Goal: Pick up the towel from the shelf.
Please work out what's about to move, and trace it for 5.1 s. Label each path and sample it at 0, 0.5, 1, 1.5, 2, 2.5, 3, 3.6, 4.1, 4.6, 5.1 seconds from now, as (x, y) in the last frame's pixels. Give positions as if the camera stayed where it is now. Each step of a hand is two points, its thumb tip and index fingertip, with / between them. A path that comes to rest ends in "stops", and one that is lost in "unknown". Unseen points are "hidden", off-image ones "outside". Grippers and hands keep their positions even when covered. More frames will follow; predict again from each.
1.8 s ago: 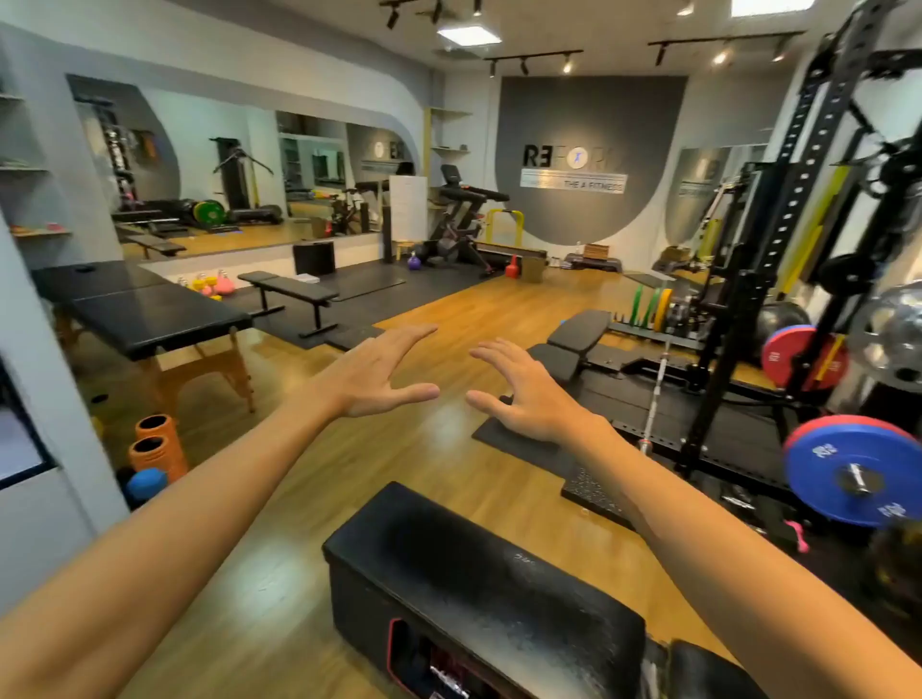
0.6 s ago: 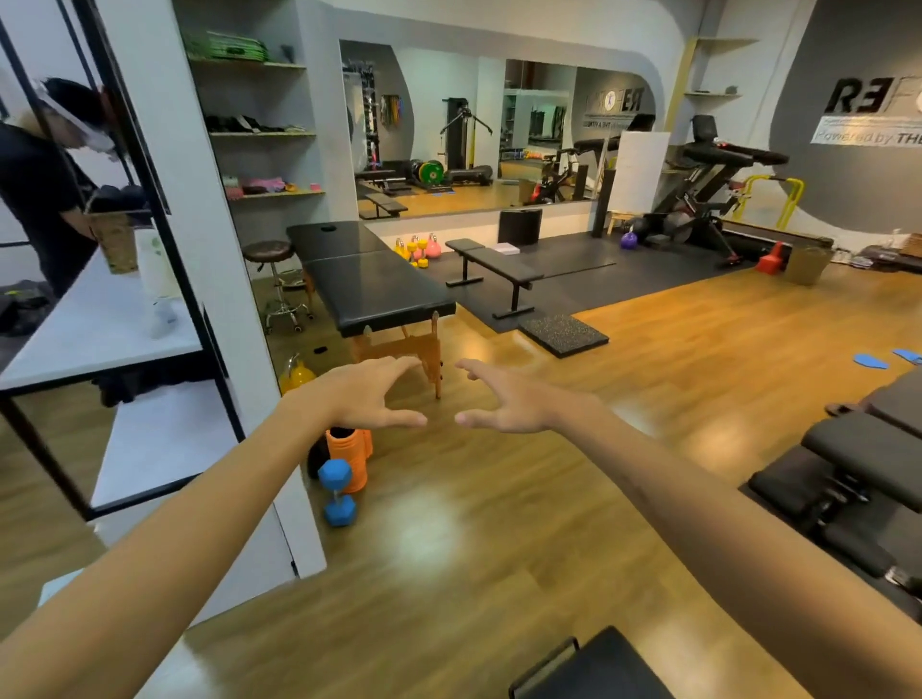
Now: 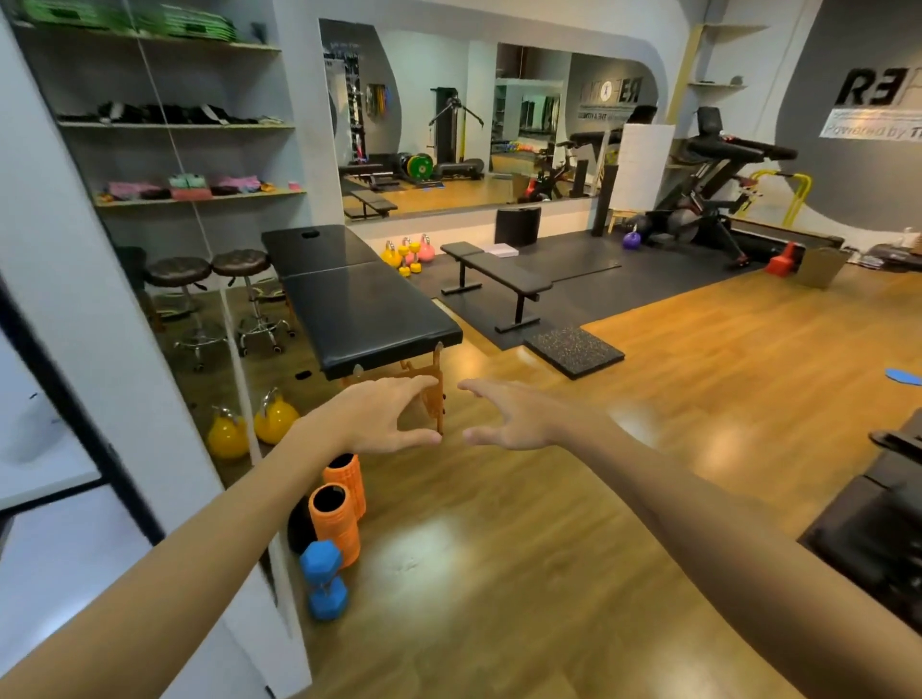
left hand: (444, 434)/(441, 373) (484, 301)/(475, 284) (500, 251)/(491, 240) (488, 220)/(480, 215) (468, 209)/(455, 205) (426, 197)/(414, 194) (408, 188)/(397, 185) (376, 165)/(365, 161) (351, 151)/(340, 147) (331, 125)/(322, 118) (306, 112)/(298, 105)
right hand: (458, 435)/(459, 379) (492, 309)/(494, 292) (502, 258)/(502, 249) (491, 221)/(490, 216) (469, 210)/(462, 205) (429, 199)/(422, 195) (409, 186)/(402, 184) (376, 166)/(369, 164) (350, 150)/(345, 148) (333, 124)/(328, 120) (307, 116)/(302, 111)

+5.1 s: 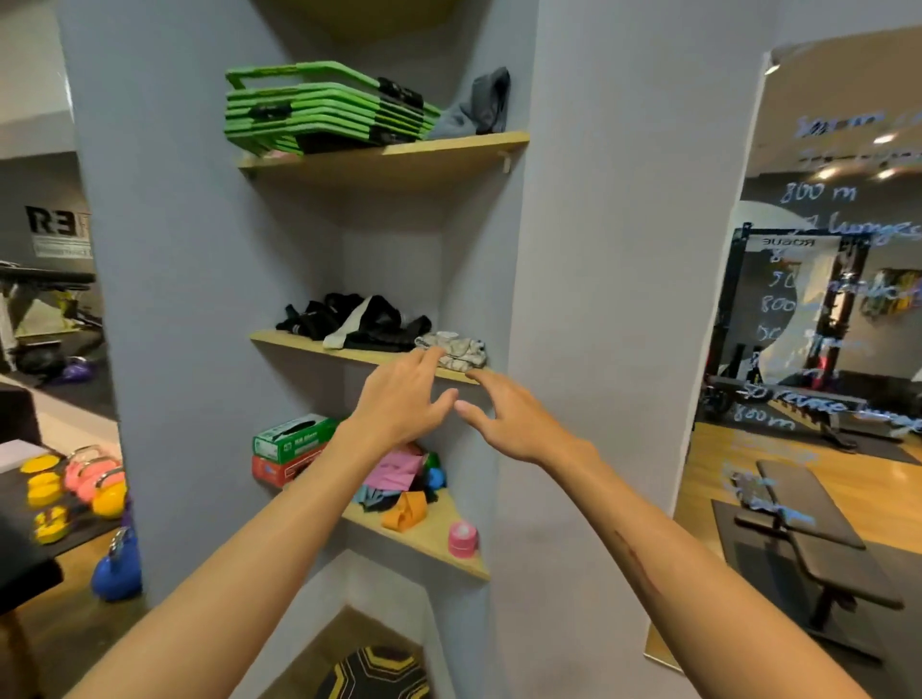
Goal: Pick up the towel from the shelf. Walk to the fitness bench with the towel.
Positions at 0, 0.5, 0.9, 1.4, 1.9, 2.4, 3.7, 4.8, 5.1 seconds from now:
beige diamond-patterned towel: (455, 349) (455, 349) (445, 349) (446, 350) (445, 319) (439, 374) (126, 612) hidden hidden
left hand: (457, 385)/(443, 343) (433, 355)/(424, 336) (433, 342)/(414, 344) (438, 330)/(430, 337) (432, 333)/(433, 324) (413, 341)/(413, 354) (23, 594)/(26, 637) unknown
right hand: (454, 402)/(469, 366) (446, 369)/(455, 343) (443, 365)/(448, 348) (441, 364)/(452, 343) (467, 336)/(468, 325) (433, 350)/(460, 348) (150, 513)/(133, 550) unknown

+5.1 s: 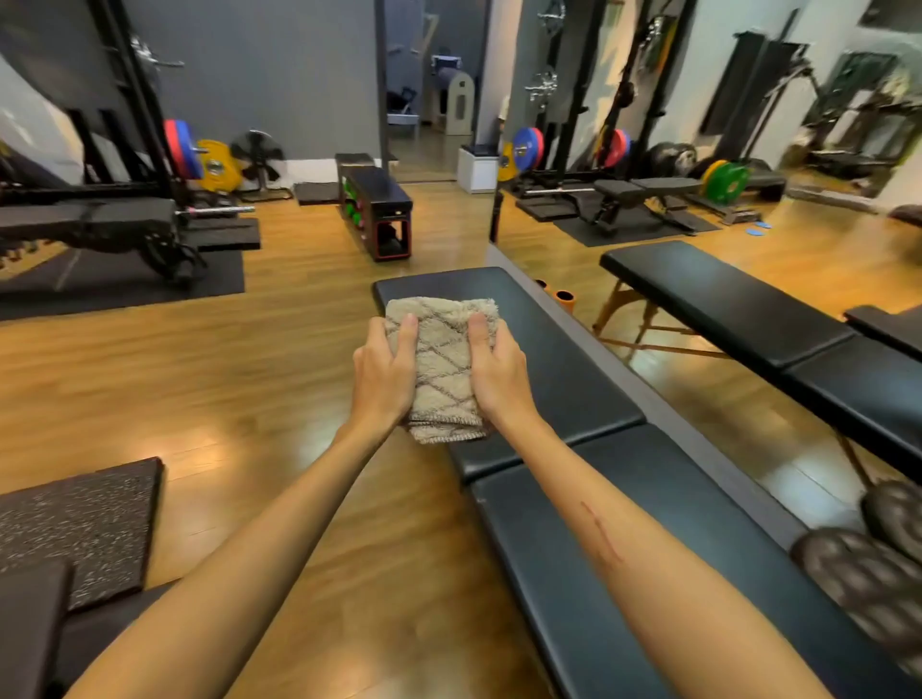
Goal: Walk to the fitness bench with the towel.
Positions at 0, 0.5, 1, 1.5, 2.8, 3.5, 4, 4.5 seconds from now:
beige diamond-patterned towel: (442, 368) (361, 304) (347, 249) (298, 198) (277, 131) (299, 124) (337, 117) (374, 123)
left hand: (408, 314)/(403, 344) (325, 264)/(325, 290) (318, 216)/(320, 239) (273, 167)/(275, 186) (262, 113)/(263, 121) (288, 109)/(287, 116) (329, 103)/(329, 110) (368, 111)/(367, 118)
right hand: (474, 313)/(465, 340) (378, 257)/(384, 282) (359, 210)/(360, 233) (309, 164)/(306, 178) (284, 111)/(283, 120) (305, 107)/(305, 117) (345, 104)/(344, 112) (382, 112)/(381, 118)

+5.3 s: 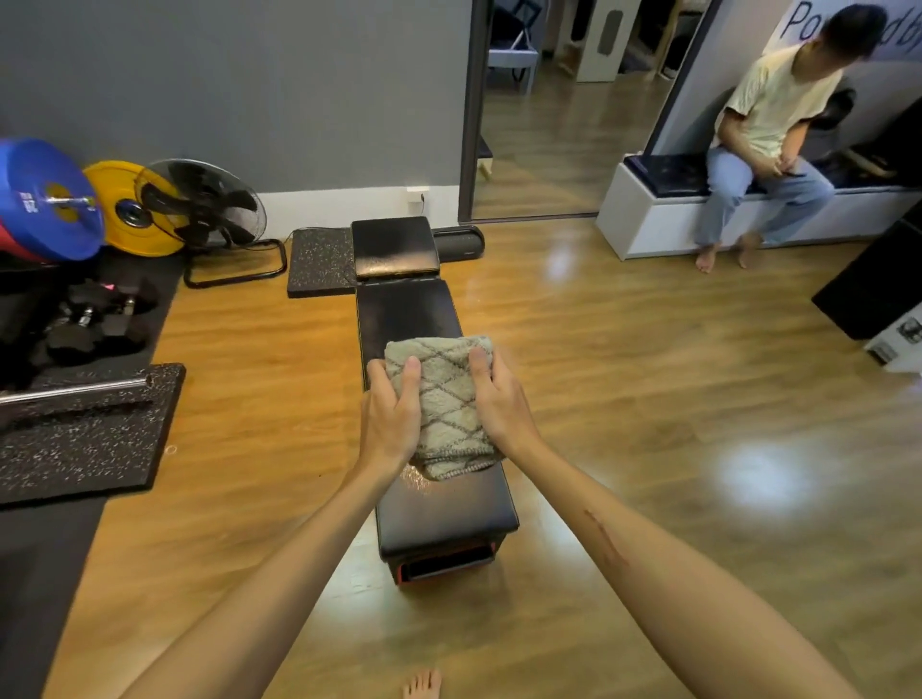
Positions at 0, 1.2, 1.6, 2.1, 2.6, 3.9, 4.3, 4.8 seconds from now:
beige diamond-patterned towel: (445, 405) (555, 215) (592, 170) (585, 145) (547, 117) (491, 86) (477, 127) (449, 221)
left hand: (413, 357)/(406, 371) (534, 193)/(525, 206) (578, 150)/(566, 163) (575, 130)/(568, 141) (538, 101)/(532, 113) (487, 67)/(485, 82) (474, 122)/(474, 131) (447, 218)/(449, 229)
right hand: (474, 348)/(462, 361) (549, 171)/(528, 189) (585, 128)/(563, 143) (581, 108)/(557, 127) (541, 85)/(518, 104) (473, 64)/(478, 87) (470, 109)/(473, 123) (444, 205)/(445, 224)

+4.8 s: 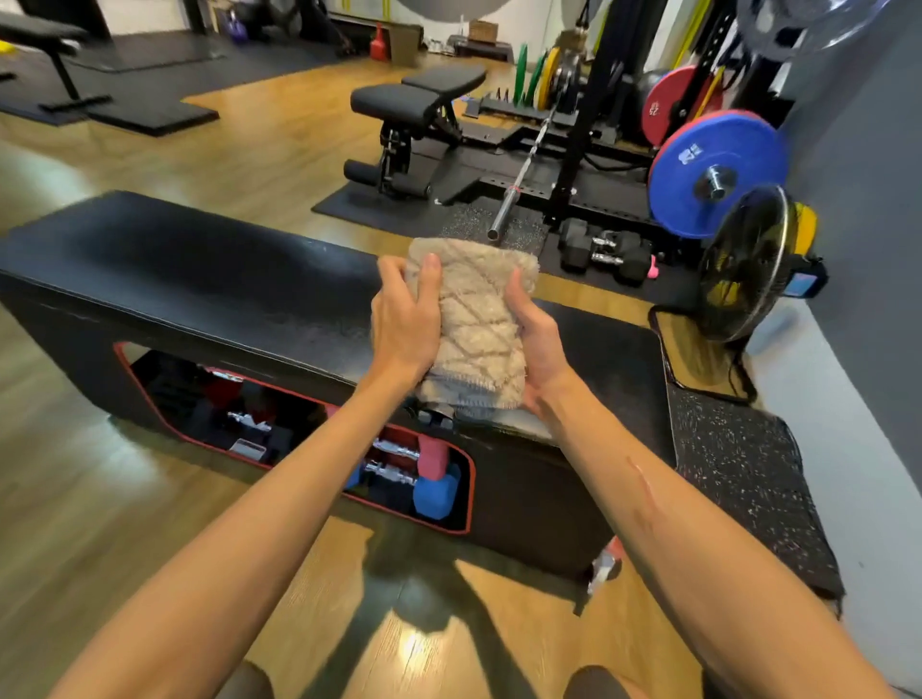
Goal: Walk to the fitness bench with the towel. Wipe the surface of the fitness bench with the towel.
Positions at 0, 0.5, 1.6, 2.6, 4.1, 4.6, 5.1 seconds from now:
beige diamond-patterned towel: (473, 323) (514, 381) (619, 326) (605, 339) (555, 304) (516, 339) (549, 401)
left hand: (430, 255)/(415, 282) (480, 320)/(470, 339) (498, 372)/(497, 367) (472, 363)/(481, 373) (462, 363)/(478, 372) (460, 359)/(454, 348) (455, 363)/(465, 353)
right hand: (499, 274)/(443, 283) (538, 341)/(487, 340) (566, 334)/(592, 308) (571, 345)/(596, 320) (526, 311)/(550, 292) (487, 361)/(494, 328) (538, 431)/(535, 378)

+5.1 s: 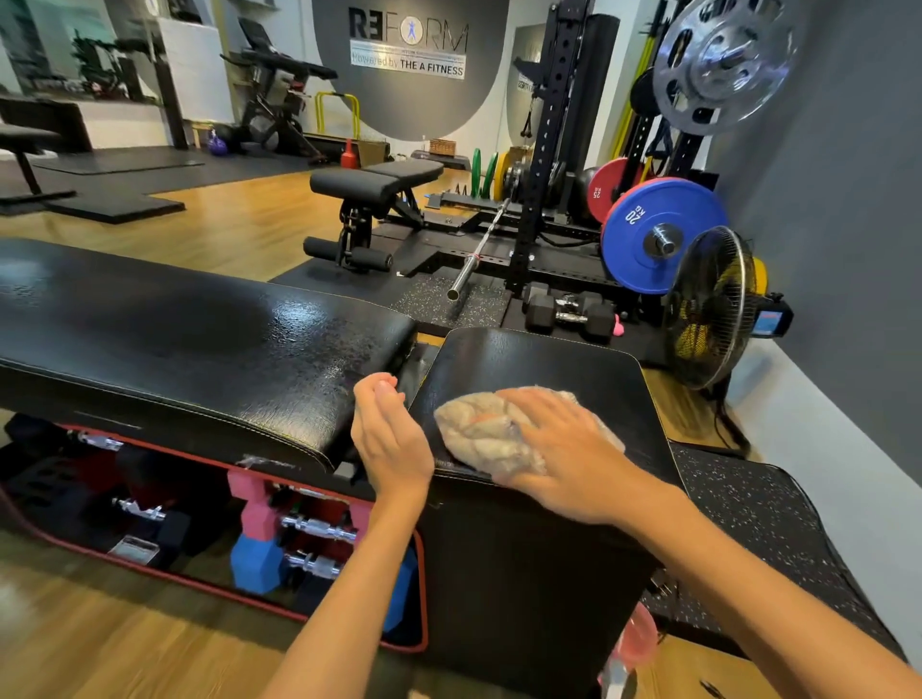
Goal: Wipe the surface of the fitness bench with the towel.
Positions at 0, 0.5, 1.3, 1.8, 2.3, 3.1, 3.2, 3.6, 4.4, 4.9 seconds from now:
beige diamond-patterned towel: (507, 431) (506, 330) (476, 391) (585, 445) (602, 398) (499, 338) (497, 348) (513, 438) (545, 336) (453, 358)
left hand: (378, 384)/(397, 378) (382, 380)/(394, 377) (393, 381)/(396, 370) (534, 418)/(545, 409) (419, 391)/(437, 405) (393, 385)/(407, 367) (393, 383)/(405, 367) (396, 387)/(405, 373) (392, 383)/(408, 366) (387, 375)/(375, 354)
right hand: (492, 470)/(490, 406) (468, 331)/(500, 320) (428, 422)/(444, 375) (549, 480)/(554, 413) (566, 411)/(587, 372) (459, 343)/(479, 319) (456, 357)/(473, 331) (466, 482)/(474, 417) (503, 340)/(533, 316) (402, 380)/(422, 351)

